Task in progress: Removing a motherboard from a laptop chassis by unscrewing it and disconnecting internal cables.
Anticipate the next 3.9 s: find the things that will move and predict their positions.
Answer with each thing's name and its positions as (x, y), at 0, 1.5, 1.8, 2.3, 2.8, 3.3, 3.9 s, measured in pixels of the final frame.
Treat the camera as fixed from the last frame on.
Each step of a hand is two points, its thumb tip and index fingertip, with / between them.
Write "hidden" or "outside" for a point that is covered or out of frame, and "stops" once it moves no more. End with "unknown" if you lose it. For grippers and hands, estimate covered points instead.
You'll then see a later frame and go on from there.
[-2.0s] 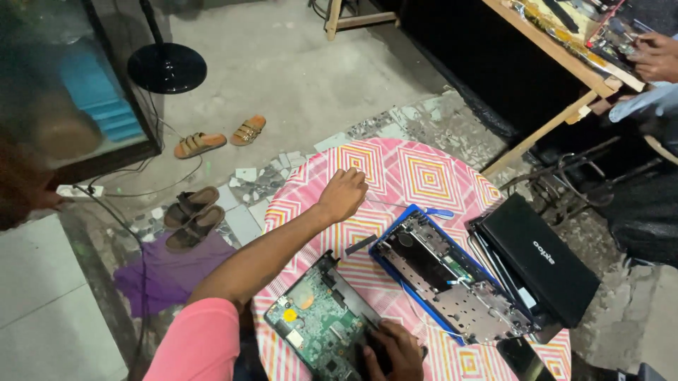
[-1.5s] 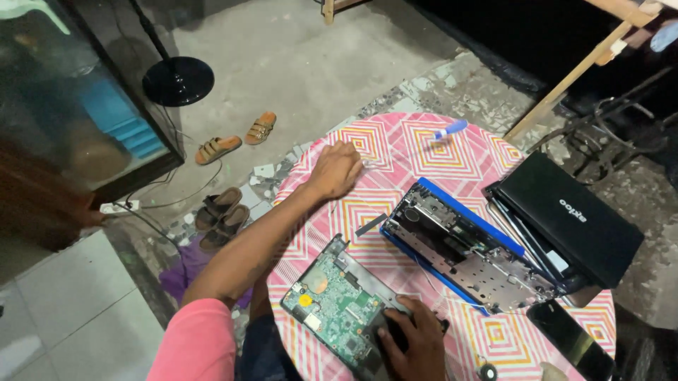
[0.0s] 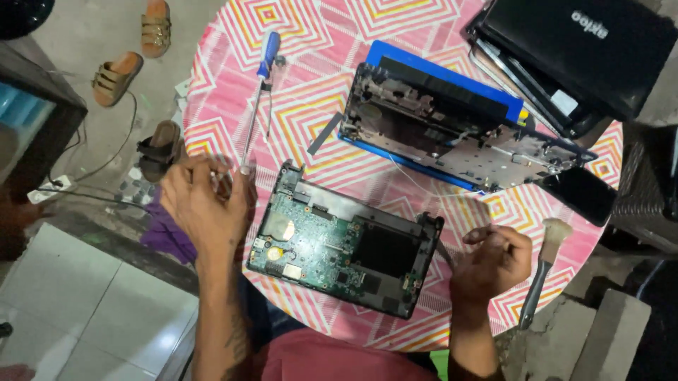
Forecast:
long screwdriver with blue handle: (257, 104) (238, 160) stops
thin power jack cable: (219, 178) (321, 256) (405, 307) (411, 285) (402, 273) (400, 271) (397, 260)
left hand: (244, 171)/(224, 175) (343, 255)/(339, 242) (393, 341)/(393, 320) (375, 317)/(375, 296) (346, 278)/(345, 276) (350, 280)/(346, 274) (352, 291)/(352, 285)
right hand: (502, 233)/(493, 230) (448, 246)/(450, 229) (415, 298)/(407, 285) (456, 278)/(467, 262) (444, 265)/(448, 267) (444, 264)/(449, 258) (442, 262)/(447, 251)

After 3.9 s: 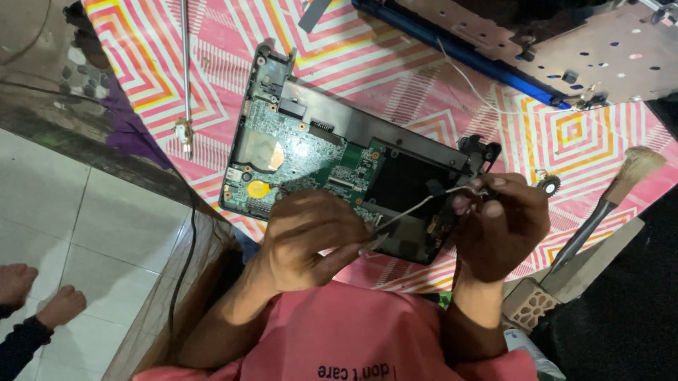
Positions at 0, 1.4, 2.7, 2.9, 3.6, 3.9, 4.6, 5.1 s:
thin power jack cable: (428, 199) (404, 209) (357, 204) (322, 194) (281, 157) (278, 150) (303, 141) (370, 176)
left hand: (364, 242)/(365, 238) (379, 271)/(383, 263) (350, 260)/(353, 253) (321, 257)/(324, 240) (260, 218)/(260, 196) (260, 219)/(263, 194) (303, 226)/(293, 197) (342, 249)/(350, 231)
right hand: (493, 204)/(501, 188) (456, 208)/(485, 190) (373, 167)/(369, 141) (329, 157)/(312, 125) (307, 111)/(293, 93) (302, 118)/(293, 104) (313, 104)/(302, 81) (392, 121)/(387, 94)

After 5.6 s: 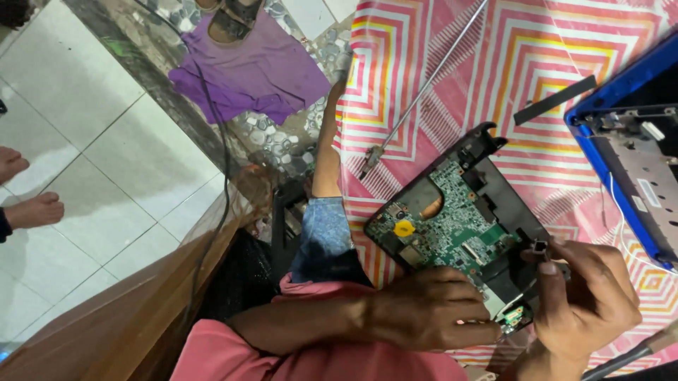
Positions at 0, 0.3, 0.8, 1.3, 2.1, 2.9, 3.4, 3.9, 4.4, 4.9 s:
thin power jack cable: (523, 294) (526, 292) (551, 286) (546, 261) (551, 257) (553, 267) (558, 268) (545, 265) (545, 262) (540, 260)
left hand: (473, 331)/(498, 327) (462, 330)/(488, 322) (494, 292)/(503, 285) (479, 264)/(502, 260) (493, 271)/(503, 263) (526, 270)/(558, 249) (540, 270)/(550, 250) (516, 259)/(526, 238) (517, 258)/(526, 237) (520, 254)/(531, 234)
right hand: (547, 264)/(561, 243) (559, 264)/(566, 249) (596, 277)/(643, 283) (573, 270)/(603, 249) (610, 298)/(637, 283) (562, 285)/(586, 279) (570, 296)/(586, 282) (560, 293)/(575, 282) (559, 286)/(576, 277) (549, 285)/(565, 277)

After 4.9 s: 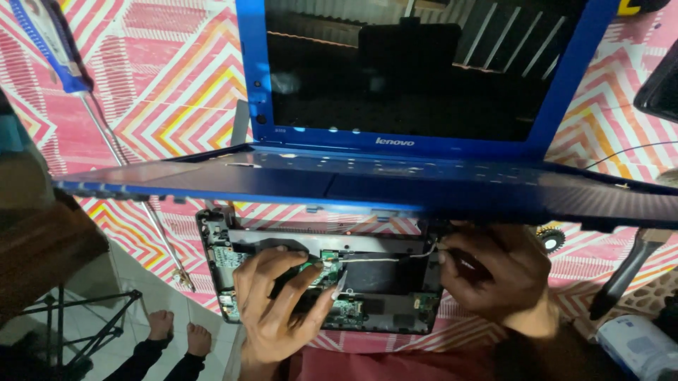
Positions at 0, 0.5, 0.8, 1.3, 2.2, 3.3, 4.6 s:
thin power jack cable: (383, 259) (384, 260) (384, 261) (385, 262) (346, 292) (338, 282) (356, 281)
left hand: (335, 285)/(322, 268) (332, 282)/(319, 265) (330, 286)/(316, 270) (337, 288)/(321, 274) (293, 320)/(286, 288) (297, 339)/(291, 287) (313, 332)/(286, 278)
right hand: (449, 252)/(450, 239) (444, 259)/(458, 268) (433, 277)/(439, 258) (441, 253)/(450, 248) (349, 312)/(350, 294) (354, 286)/(353, 281) (354, 278)/(339, 269)

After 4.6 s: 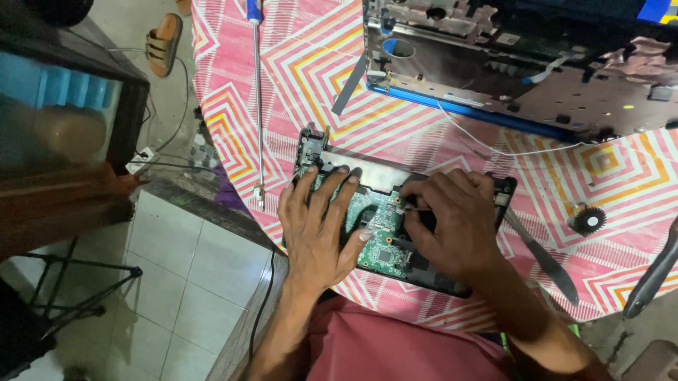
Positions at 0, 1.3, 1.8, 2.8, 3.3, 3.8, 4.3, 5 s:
thin power jack cable: (411, 207) (416, 216) (395, 205) (403, 212) (422, 230) (411, 264) (416, 261) (413, 253)
green laptop motherboard: (366, 224) (366, 224) (366, 224) (356, 227) (364, 270) (359, 284) (356, 292) (350, 290)
left hand: (373, 228)/(361, 178) (318, 201)/(315, 174) (266, 201)/(286, 172) (350, 226)/(322, 181) (398, 272)/(358, 249) (392, 290)/(365, 286) (382, 298)/(360, 298) (384, 312)/(357, 302)
right hand: (409, 206)/(400, 193) (416, 207)/(408, 193) (394, 213)/(396, 200) (402, 220)/(402, 211) (431, 246)/(427, 237) (426, 266)/(417, 258) (430, 266)/(422, 259) (428, 260)/(417, 248)

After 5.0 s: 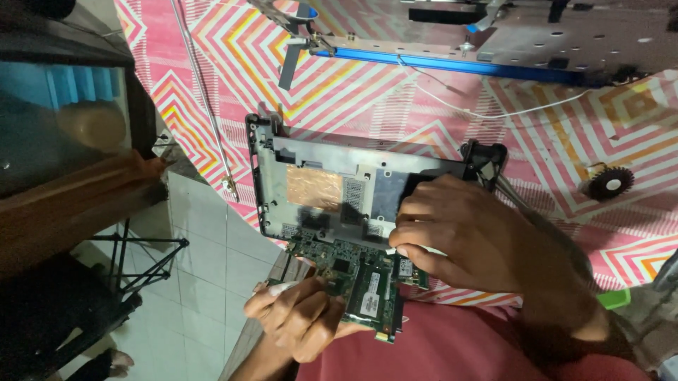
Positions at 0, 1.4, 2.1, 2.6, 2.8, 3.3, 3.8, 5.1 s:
thin power jack cable: (392, 251) (403, 232) (409, 224) (410, 225) (410, 227) (410, 224) (410, 225) (405, 232)
green laptop motherboard: (350, 277) (370, 240) (372, 232) (374, 231) (375, 232) (371, 231) (373, 231) (404, 227)
left hand: (377, 305)/(343, 300) (404, 246)/(356, 235) (406, 234)/(359, 222) (408, 234)/(360, 222) (406, 235)/(361, 222) (407, 234)/(361, 221) (408, 233)/(362, 219) (393, 241)/(350, 226)
right hand: (410, 257)/(397, 244) (419, 237)/(411, 228) (426, 233)/(413, 224) (426, 239)/(415, 229) (427, 242)/(417, 231) (429, 237)/(417, 224) (429, 238)/(416, 230) (422, 239)/(402, 231)

